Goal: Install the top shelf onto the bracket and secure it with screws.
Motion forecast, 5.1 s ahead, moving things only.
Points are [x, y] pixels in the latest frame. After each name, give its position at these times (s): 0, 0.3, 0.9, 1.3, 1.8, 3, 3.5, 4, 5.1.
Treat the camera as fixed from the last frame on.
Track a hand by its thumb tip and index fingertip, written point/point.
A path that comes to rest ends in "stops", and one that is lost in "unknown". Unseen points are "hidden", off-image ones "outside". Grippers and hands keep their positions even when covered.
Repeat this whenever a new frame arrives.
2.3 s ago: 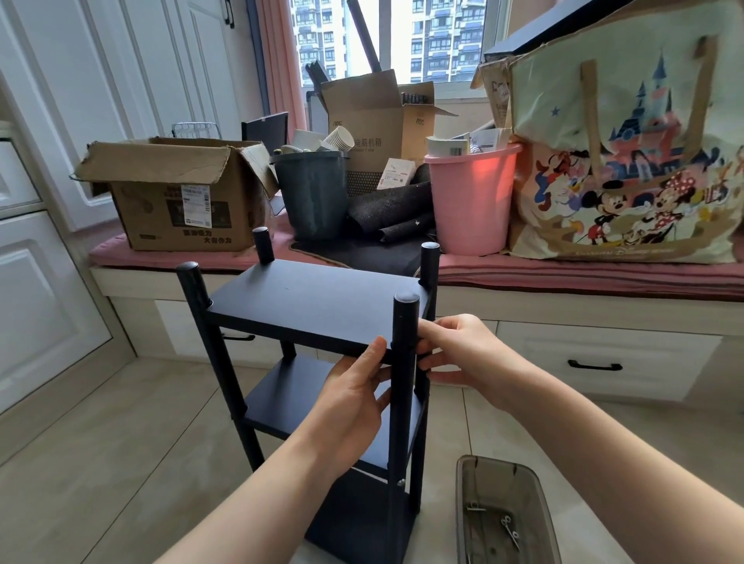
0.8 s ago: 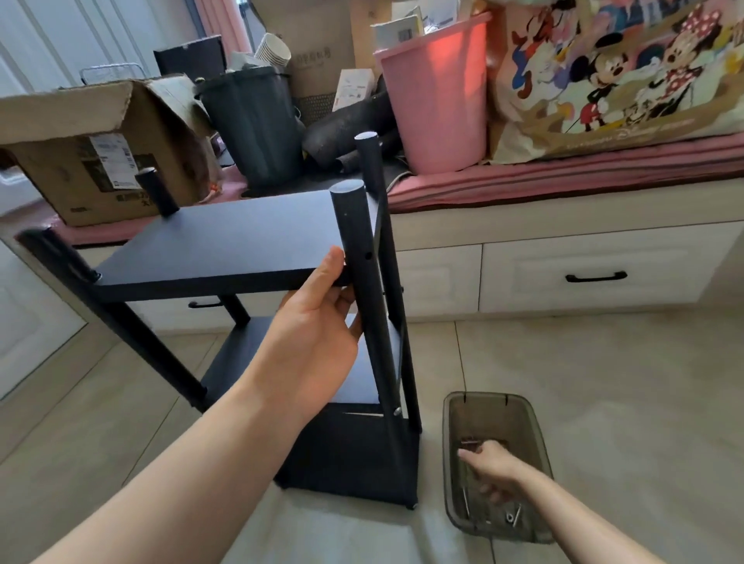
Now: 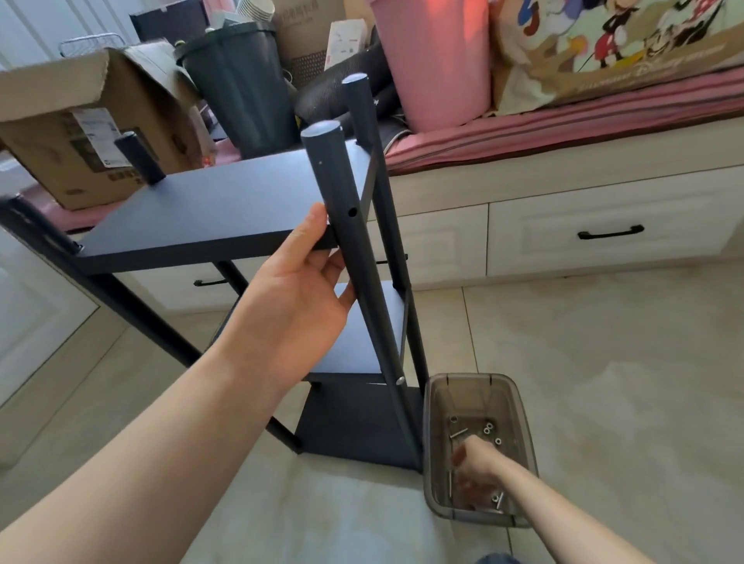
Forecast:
black top shelf panel: [221, 209] [233, 211] [228, 209] [212, 207] [197, 208] [175, 210] [183, 213] [187, 213] [173, 217]
silver screw: hidden hidden [458, 434] [456, 434] [451, 409] [342, 234] [338, 234] [336, 236] [338, 230]
left hand: [330, 209]/[357, 211] [328, 211]/[355, 215] [325, 210]/[354, 212] [325, 215]/[356, 217] [321, 224]/[352, 222] [305, 220]/[349, 234] [300, 220]/[354, 230] [305, 220]/[354, 229] [307, 231]/[349, 237]
right hand: [463, 476]/[456, 469] [445, 472]/[452, 467] [456, 454]/[451, 454] [460, 436]/[459, 430] [449, 413]/[451, 411] [354, 255]/[357, 249] [346, 253]/[349, 245] [338, 249]/[340, 237] [322, 229]/[325, 160]

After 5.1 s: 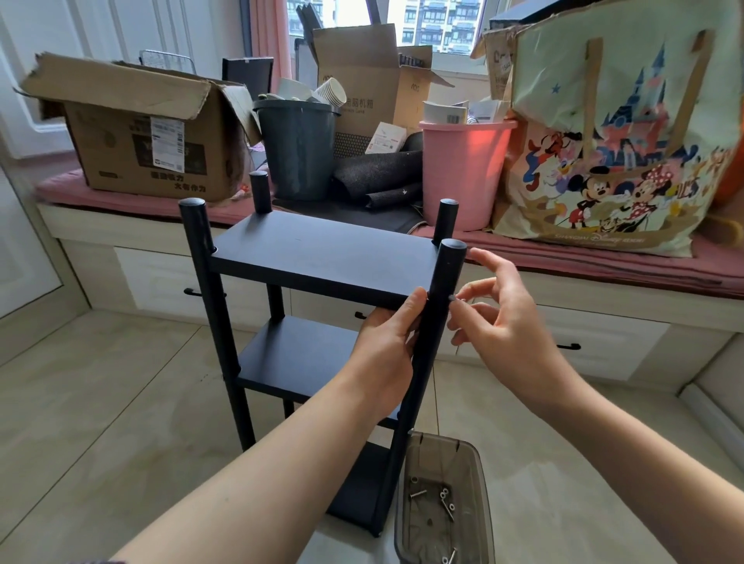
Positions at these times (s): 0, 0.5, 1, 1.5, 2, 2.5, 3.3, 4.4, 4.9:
left hand: [426, 293]/[447, 304] [422, 284]/[433, 298] [418, 280]/[431, 292] [414, 276]/[411, 285] [411, 267]/[416, 279] [408, 266]/[420, 282] [399, 262]/[418, 284] [404, 260]/[418, 277] [404, 260]/[419, 277]
right hand: [445, 296]/[457, 255] [444, 295]/[427, 277] [435, 285]/[418, 270] [440, 298]/[418, 287] [445, 299]/[425, 281] [449, 289]/[452, 242] [446, 301]/[452, 264] [442, 305]/[454, 280] [448, 307]/[456, 302]

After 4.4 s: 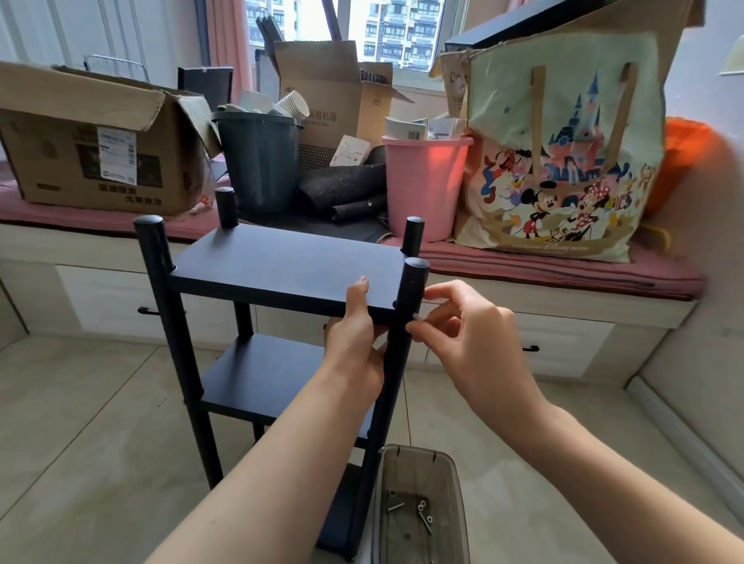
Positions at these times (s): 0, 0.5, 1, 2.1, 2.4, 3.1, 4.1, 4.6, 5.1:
silver screw: [416, 317] [418, 317] [415, 318] hidden hidden hidden [427, 309] [429, 308] hidden
left hand: [369, 278]/[384, 293] [369, 277]/[385, 293] [372, 276]/[392, 291] [395, 298]/[396, 296] [400, 296]/[393, 292] [400, 288]/[391, 287] [399, 295]/[393, 294] stops
right hand: [407, 322]/[418, 297] [413, 324]/[421, 319] [409, 318]/[418, 326] [409, 297]/[404, 289] [413, 300]/[405, 295] [414, 313]/[411, 281] [423, 310]/[430, 311] [419, 310]/[426, 289] [416, 308]/[398, 267]

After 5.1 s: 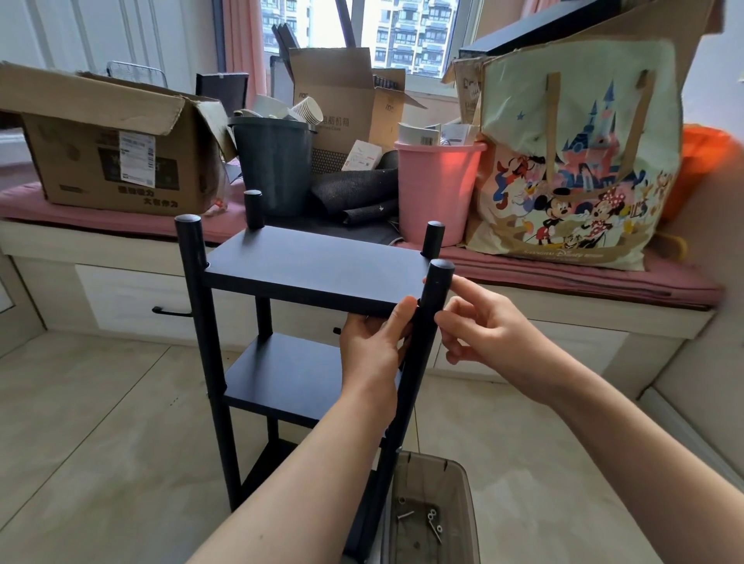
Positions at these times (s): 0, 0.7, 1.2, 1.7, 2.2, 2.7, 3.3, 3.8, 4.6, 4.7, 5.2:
left hand: [415, 300]/[403, 298] [412, 298]/[401, 293] [414, 307]/[414, 309] [385, 289]/[388, 286] [383, 288]/[386, 288] [384, 290]/[384, 286] [380, 287]/[377, 285] [373, 285]/[368, 282] [390, 292]/[395, 292] stops
right hand: [432, 314]/[415, 272] [429, 305]/[424, 278] [420, 305]/[418, 289] [422, 308]/[417, 294] [439, 328]/[419, 288] [419, 307]/[417, 295] [416, 306]/[418, 291] [427, 329]/[408, 291] [410, 310]/[407, 296] [406, 304]/[411, 296] [411, 307]/[413, 296]

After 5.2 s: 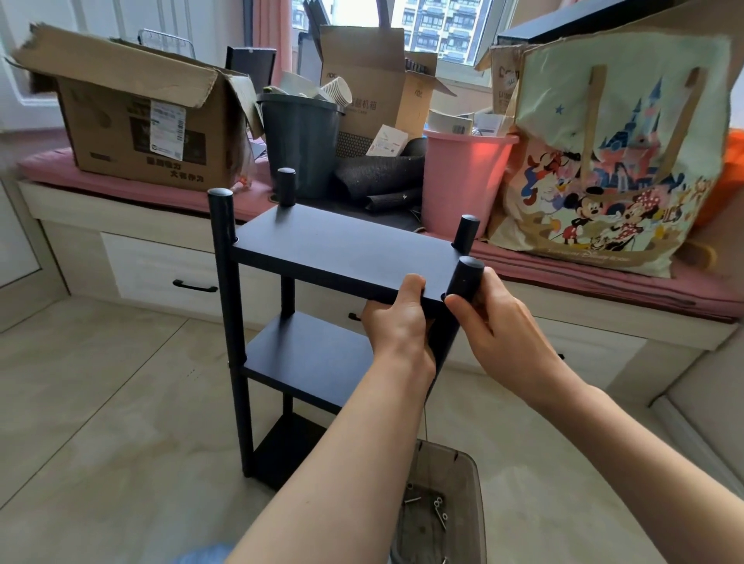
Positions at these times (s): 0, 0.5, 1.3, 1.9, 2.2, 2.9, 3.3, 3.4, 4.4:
black top shelf panel: [346, 252] [354, 258] [358, 259] [370, 263] stops
black shelf rack frame: [328, 364] [340, 375] [350, 374] [354, 378] [355, 381] stops
left hand: [430, 283]/[427, 279] [298, 242]/[298, 241] [276, 243]/[273, 248] [230, 286]/[219, 331] [204, 187]/[240, 245] [233, 206]/[280, 249] [240, 211]/[282, 247] [239, 211]/[278, 246] [240, 203]/[277, 272]
right hand: [448, 296]/[450, 285] [457, 301]/[459, 294] [457, 293]/[472, 296] [480, 292]/[489, 288] [481, 291]/[491, 286] stops

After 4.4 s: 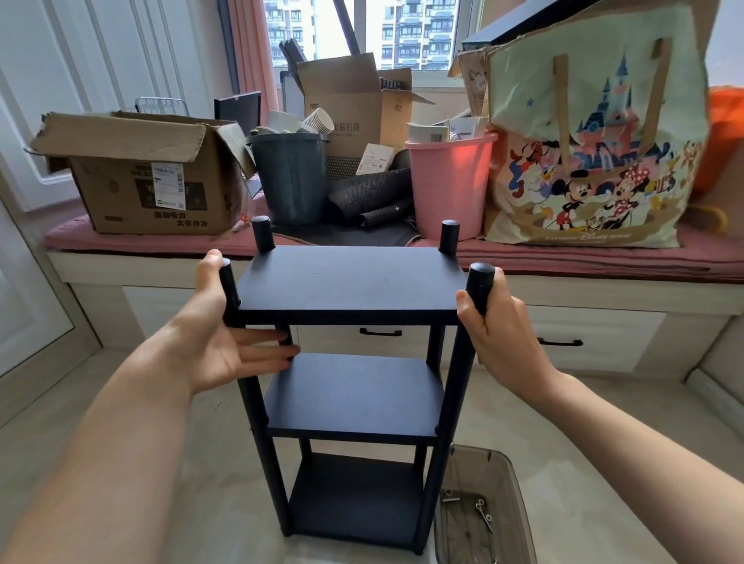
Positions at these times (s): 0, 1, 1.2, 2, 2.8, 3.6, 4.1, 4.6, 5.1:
black shelf rack frame: [353, 397] [353, 392] [355, 392] [351, 393] [345, 386] stops
left hand: [225, 248]/[271, 303] [231, 249]/[257, 280] [270, 288]/[260, 310] [445, 300]/[462, 312] [433, 309]/[426, 297] [425, 308]/[413, 293] stops
right hand: [460, 290]/[467, 287] [452, 292]/[466, 294] [465, 282]/[460, 292] [467, 324]/[447, 294] [455, 319]/[447, 286] [464, 336]/[443, 297] [461, 331]/[444, 287] [465, 336]/[443, 287] [452, 335]/[436, 293]

